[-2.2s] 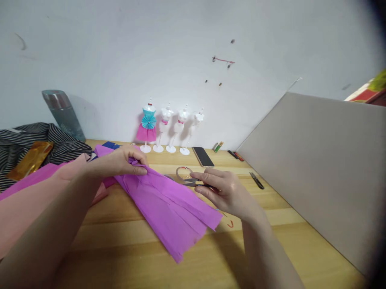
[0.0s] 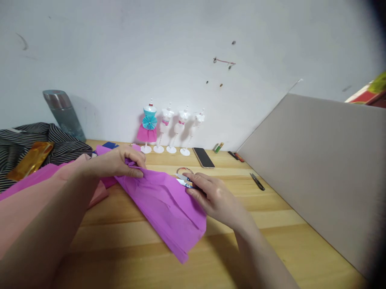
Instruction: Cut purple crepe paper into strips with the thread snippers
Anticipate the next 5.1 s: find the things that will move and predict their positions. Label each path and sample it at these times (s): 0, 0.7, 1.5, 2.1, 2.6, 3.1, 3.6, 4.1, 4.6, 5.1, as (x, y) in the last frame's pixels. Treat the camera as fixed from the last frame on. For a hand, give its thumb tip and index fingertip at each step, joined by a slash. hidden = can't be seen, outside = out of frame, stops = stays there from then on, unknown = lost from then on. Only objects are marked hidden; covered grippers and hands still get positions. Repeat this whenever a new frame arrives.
blue-handled thread snippers: (191, 185) (202, 181) (184, 188) (194, 182) (193, 185) (188, 185) (187, 183) (200, 179) (198, 186) (198, 187)
left hand: (145, 177)/(141, 179) (153, 182)/(150, 184) (156, 179)/(153, 180) (156, 177)/(153, 178) (157, 179)/(153, 179) (156, 180)/(161, 175) (174, 181)/(174, 182) (164, 187)/(160, 186) (162, 186)/(158, 185) (161, 186)/(156, 185)
right hand: (188, 188)/(179, 175) (187, 186)/(186, 184) (180, 193)/(191, 201) (185, 187)/(193, 196) (180, 192)/(190, 199) (178, 190)/(182, 197) (177, 187)/(181, 195) (195, 181)/(186, 175) (195, 189)/(183, 179) (195, 191)/(183, 180)

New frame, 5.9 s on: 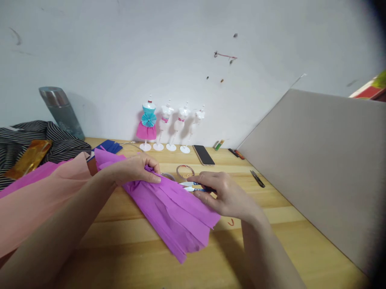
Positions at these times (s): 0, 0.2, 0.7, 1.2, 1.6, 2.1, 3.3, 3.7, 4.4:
blue-handled thread snippers: (198, 187) (196, 187) (191, 184) (188, 178) (188, 175) (187, 177) stops
left hand: (160, 181)/(155, 181) (161, 184)/(156, 184) (163, 184)/(157, 183) (166, 176)/(159, 183) (168, 176)/(165, 178) (169, 178)/(166, 181) (169, 178)/(162, 183) (169, 179)/(167, 182) (170, 182)/(171, 182)
right hand: (196, 191)/(184, 181) (193, 192)/(181, 181) (188, 187)/(180, 177) (189, 182)/(181, 171) (188, 180)/(182, 168) (187, 181)/(180, 169) stops

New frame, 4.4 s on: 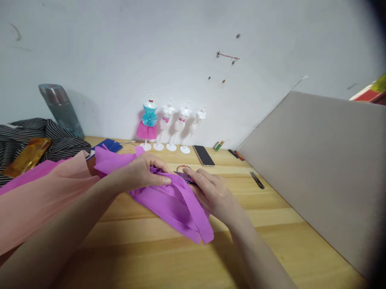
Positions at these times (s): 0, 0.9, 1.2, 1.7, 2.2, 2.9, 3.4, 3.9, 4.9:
left hand: (171, 182)/(172, 182) (171, 184)/(171, 188) (171, 185)/(170, 188) (162, 184)/(164, 178) (160, 172)/(159, 172) (164, 175)/(160, 176) (162, 177)/(160, 179) (165, 183)/(165, 179) (167, 181)/(163, 182)

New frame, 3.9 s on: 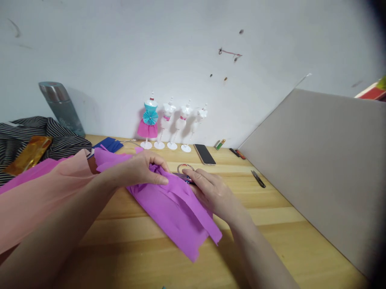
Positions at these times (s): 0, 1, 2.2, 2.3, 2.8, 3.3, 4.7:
left hand: (166, 181)/(166, 177) (169, 180)/(165, 181) (172, 182)/(167, 182) (172, 182)/(168, 182) (175, 183)/(178, 181) (167, 178)/(165, 173) (168, 175)/(165, 179)

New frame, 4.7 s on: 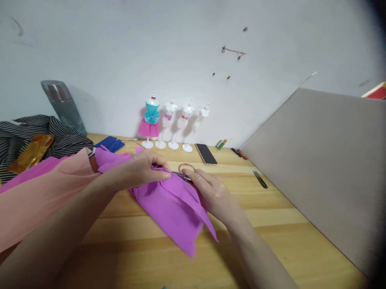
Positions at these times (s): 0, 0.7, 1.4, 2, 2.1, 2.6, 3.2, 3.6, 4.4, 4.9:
purple crepe paper: (169, 201) (169, 201) (165, 196) (165, 193) stops
blue-handled thread snippers: (186, 177) (185, 177) (178, 168) (175, 163) (176, 164) (180, 164) (179, 163) (179, 163) (178, 166) (179, 167)
left hand: (169, 175)/(166, 179) (172, 177)/(166, 182) (159, 169)/(158, 170) (158, 165)/(156, 168) (158, 166)/(156, 169) (162, 168)/(161, 162) (162, 164)/(160, 168) (164, 167)/(162, 170) (163, 167)/(161, 171) (163, 167)/(160, 172)
right hand: (190, 183)/(181, 170) (190, 182)/(180, 169) (186, 173)/(172, 161) (179, 169)/(168, 156) (180, 170)/(169, 156) (184, 169)/(175, 158) (184, 170)/(174, 157) (183, 174)/(173, 158) (183, 178)/(173, 163) (182, 178)/(172, 164)

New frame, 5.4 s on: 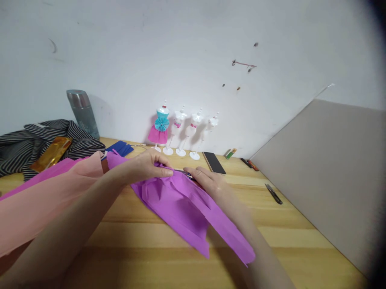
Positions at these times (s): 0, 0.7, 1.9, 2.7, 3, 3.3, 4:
blue-handled thread snippers: (188, 175) (189, 175) (207, 171) (199, 181) (198, 184) (197, 183) (204, 180)
left hand: (172, 174)/(167, 179) (172, 174)/(169, 178) (167, 170)/(162, 171) (161, 183)/(153, 181) (158, 182)/(158, 182) (164, 179)/(161, 182) (171, 184)/(160, 185)
right hand: (193, 184)/(182, 172) (188, 180)/(182, 170) (202, 174)/(197, 165) (188, 188)/(198, 194) (188, 192)/(202, 197) (187, 190)/(201, 197) (196, 184)/(193, 185)

